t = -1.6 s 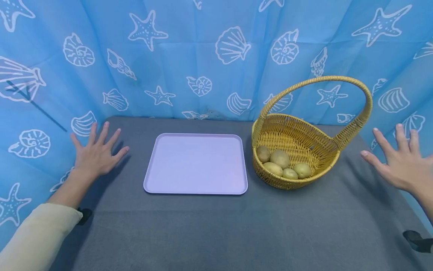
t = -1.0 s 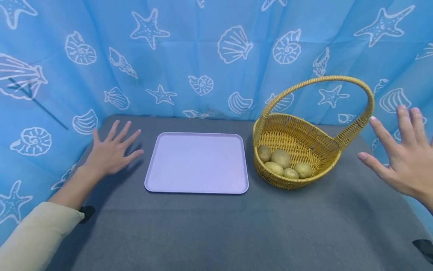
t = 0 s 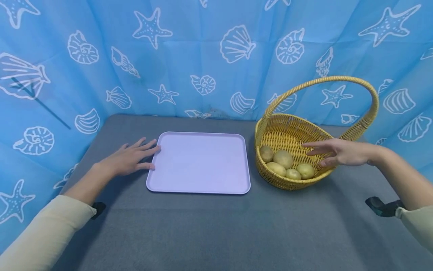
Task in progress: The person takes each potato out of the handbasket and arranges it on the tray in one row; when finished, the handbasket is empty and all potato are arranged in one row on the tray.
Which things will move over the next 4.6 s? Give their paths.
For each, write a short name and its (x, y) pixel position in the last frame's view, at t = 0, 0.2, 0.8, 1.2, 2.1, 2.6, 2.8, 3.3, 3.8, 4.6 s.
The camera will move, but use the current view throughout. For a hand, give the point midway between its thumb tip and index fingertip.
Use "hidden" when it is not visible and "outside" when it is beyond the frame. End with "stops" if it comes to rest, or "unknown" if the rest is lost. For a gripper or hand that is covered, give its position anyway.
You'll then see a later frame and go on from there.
yellow oval potato: (306, 171) (306, 171) (306, 171) (306, 171) (305, 172) (301, 164) (294, 160) (244, 161) (188, 171) (156, 180)
right hand: (313, 154) (313, 158) (309, 159) (306, 164) (308, 172) (303, 161) (297, 159) (249, 161) (192, 171) (158, 177)

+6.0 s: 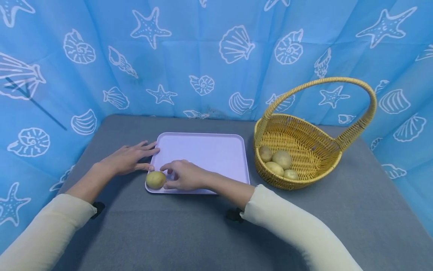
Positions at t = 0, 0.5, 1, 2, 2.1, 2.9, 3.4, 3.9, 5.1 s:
small round potato: (290, 175) (290, 175) (290, 175) (290, 175) (290, 175) (289, 175) (289, 163) (262, 155) (181, 174)
right hand: (166, 178) (207, 177) (280, 160) (296, 172) (296, 173) (292, 177) (292, 160) (268, 151) (185, 172)

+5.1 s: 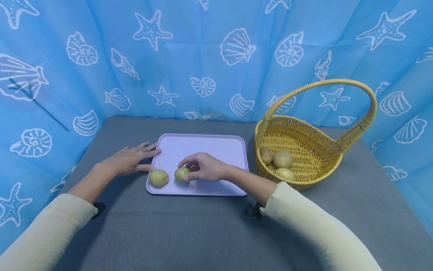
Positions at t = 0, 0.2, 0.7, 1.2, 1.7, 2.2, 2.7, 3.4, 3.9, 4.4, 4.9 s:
small round potato: (182, 175) (180, 178) (174, 183) stops
right hand: (185, 173) (182, 178) (176, 181) (192, 178) (254, 165) (290, 145) (289, 149) (287, 156) (287, 154) (293, 149) (280, 158)

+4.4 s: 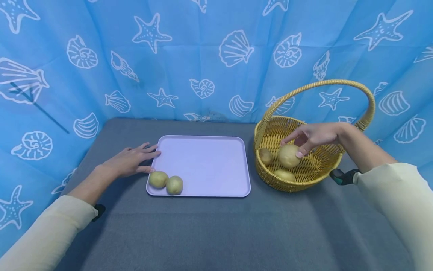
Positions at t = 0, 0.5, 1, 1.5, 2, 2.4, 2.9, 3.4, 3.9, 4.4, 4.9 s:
large oval potato: (290, 156) (277, 162) (241, 175) (208, 182) (193, 182) stops
right hand: (292, 150) (279, 158) (244, 173) (212, 182) (196, 177) (200, 176) (238, 164) (278, 161) (290, 167) (287, 174) (285, 174)

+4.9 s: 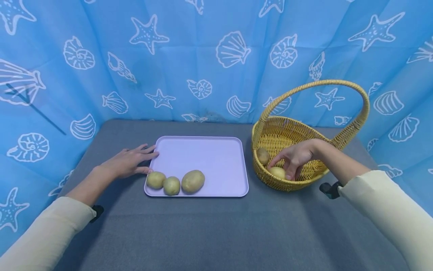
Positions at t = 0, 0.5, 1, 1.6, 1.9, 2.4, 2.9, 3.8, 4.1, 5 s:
pale yellow potato: (277, 173) (279, 163) (258, 159) (225, 179) (216, 184) (214, 185) (220, 183) (213, 184) stops
right hand: (282, 174) (281, 162) (261, 158) (226, 180) (218, 185) (218, 182) (220, 182) (216, 180) (230, 170) (271, 148)

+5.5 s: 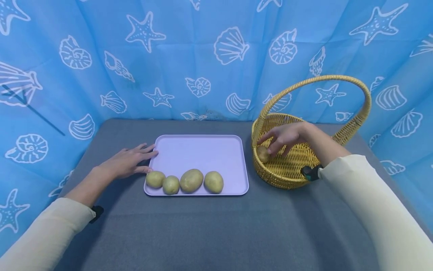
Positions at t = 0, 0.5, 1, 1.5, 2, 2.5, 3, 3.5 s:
brownish potato: (263, 154) (264, 156) (266, 160) (267, 162) (272, 157) (255, 164) (235, 181) (230, 180)
right hand: (267, 148) (265, 152) (266, 157) (267, 158) (273, 152) (257, 159) (237, 177) (235, 176)

